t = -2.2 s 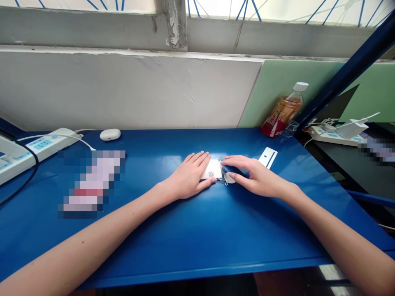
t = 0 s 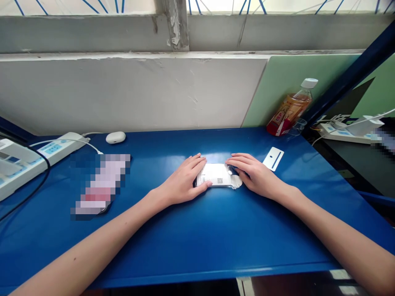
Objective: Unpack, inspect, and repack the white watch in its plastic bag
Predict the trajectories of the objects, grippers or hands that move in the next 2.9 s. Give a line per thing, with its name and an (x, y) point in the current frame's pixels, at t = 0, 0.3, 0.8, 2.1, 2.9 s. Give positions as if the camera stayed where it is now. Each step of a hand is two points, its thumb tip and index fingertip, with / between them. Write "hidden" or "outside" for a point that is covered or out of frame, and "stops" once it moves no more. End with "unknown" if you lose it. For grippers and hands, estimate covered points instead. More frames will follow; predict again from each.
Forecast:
white watch in clear plastic bag: (217, 175) (218, 176) (225, 172) (223, 179) (222, 179)
left hand: (211, 183)/(210, 162) (210, 182)/(211, 161) (205, 174)/(208, 162) (220, 201)/(215, 162) (218, 204)/(215, 162)
right hand: (239, 171)/(224, 165) (235, 170)/(224, 165) (242, 166)/(237, 164) (233, 196)/(227, 159) (232, 199)/(225, 159)

